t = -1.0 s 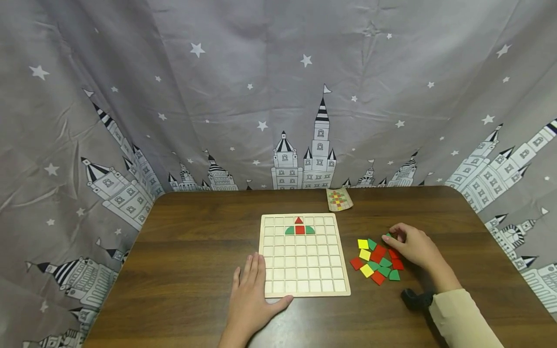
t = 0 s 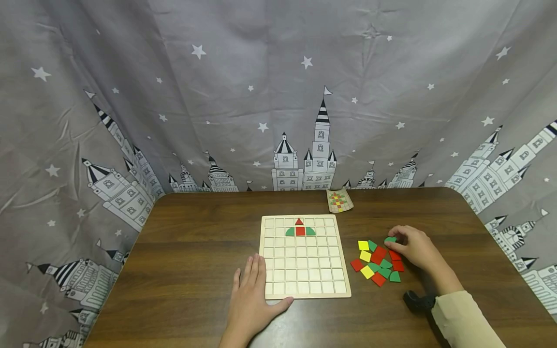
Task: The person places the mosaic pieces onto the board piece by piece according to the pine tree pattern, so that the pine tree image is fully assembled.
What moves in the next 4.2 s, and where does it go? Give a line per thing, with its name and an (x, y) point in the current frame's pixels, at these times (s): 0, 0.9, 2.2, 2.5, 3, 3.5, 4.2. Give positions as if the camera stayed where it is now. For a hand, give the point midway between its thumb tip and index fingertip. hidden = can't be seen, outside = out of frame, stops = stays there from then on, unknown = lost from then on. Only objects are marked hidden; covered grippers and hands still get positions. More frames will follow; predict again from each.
green quarter-circle tile: (391, 240) (382, 237) (281, 242) stops
right hand: (376, 241) (368, 237) (267, 245) stops

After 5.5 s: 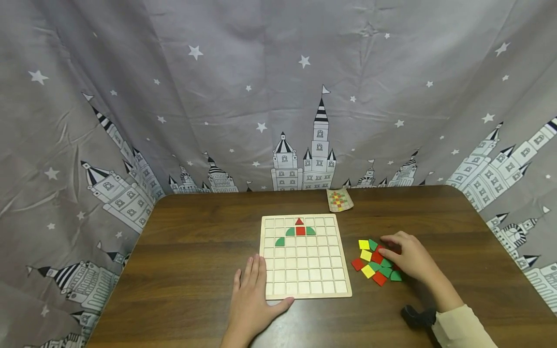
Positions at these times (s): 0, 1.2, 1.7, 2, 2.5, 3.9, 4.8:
red square tile: (381, 248) (383, 245) (368, 236) (329, 233) (290, 242) stops
right hand: (368, 244) (369, 245) (353, 236) (316, 236) (279, 245) (275, 243) (288, 242)

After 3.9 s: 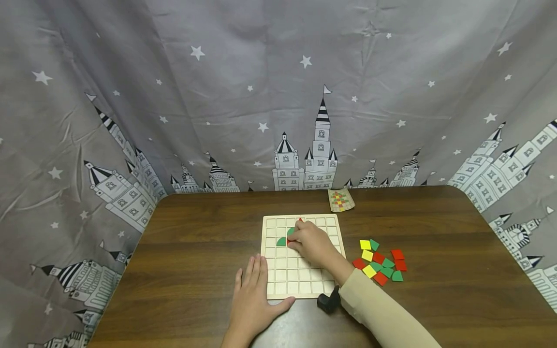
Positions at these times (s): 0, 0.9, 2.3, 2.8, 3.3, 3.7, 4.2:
yellow square tile: (366, 245) (366, 245) (364, 240) (364, 240) (346, 236) (313, 242) (302, 246)
right hand: (277, 243) (289, 242) (350, 240) (351, 240) (332, 238) (301, 244) (290, 248)

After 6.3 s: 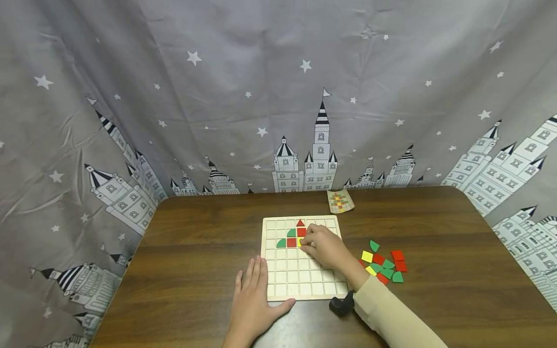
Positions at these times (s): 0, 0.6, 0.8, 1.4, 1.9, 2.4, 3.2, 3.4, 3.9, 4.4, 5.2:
red square tile: (379, 260) (379, 260) (379, 260) (379, 260) (379, 260) (376, 257) (375, 253) (375, 252) (374, 248) (363, 244) (311, 245)
right hand: (290, 247) (316, 247) (340, 247) (370, 253) (367, 259) (363, 258) (364, 253) (364, 252) (363, 250) (349, 246) (298, 246)

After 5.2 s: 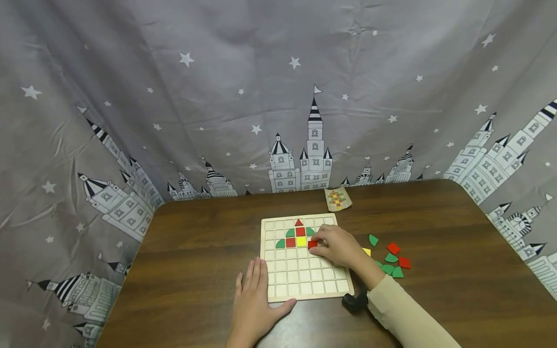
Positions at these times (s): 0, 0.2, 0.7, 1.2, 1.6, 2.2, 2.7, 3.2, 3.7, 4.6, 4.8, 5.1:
right hand: (300, 246) (299, 245) (299, 242) (299, 243) (299, 243) (299, 241) (299, 243) (316, 238) (359, 239) stops

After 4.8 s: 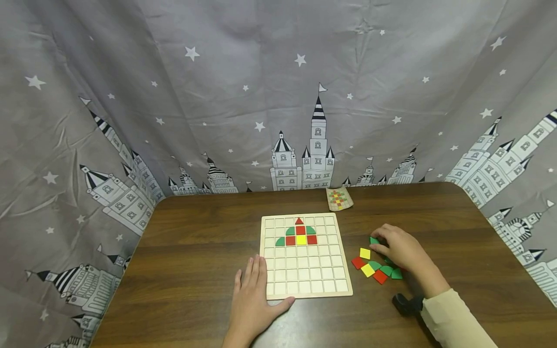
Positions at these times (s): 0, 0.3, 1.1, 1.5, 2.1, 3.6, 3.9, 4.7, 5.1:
green quarter-circle tile: (374, 241) (372, 241) (357, 234) (328, 239) (322, 239) stops
right hand: (360, 242) (359, 242) (343, 237) (315, 241) (307, 241) (308, 239) (309, 241) (363, 237) (383, 257)

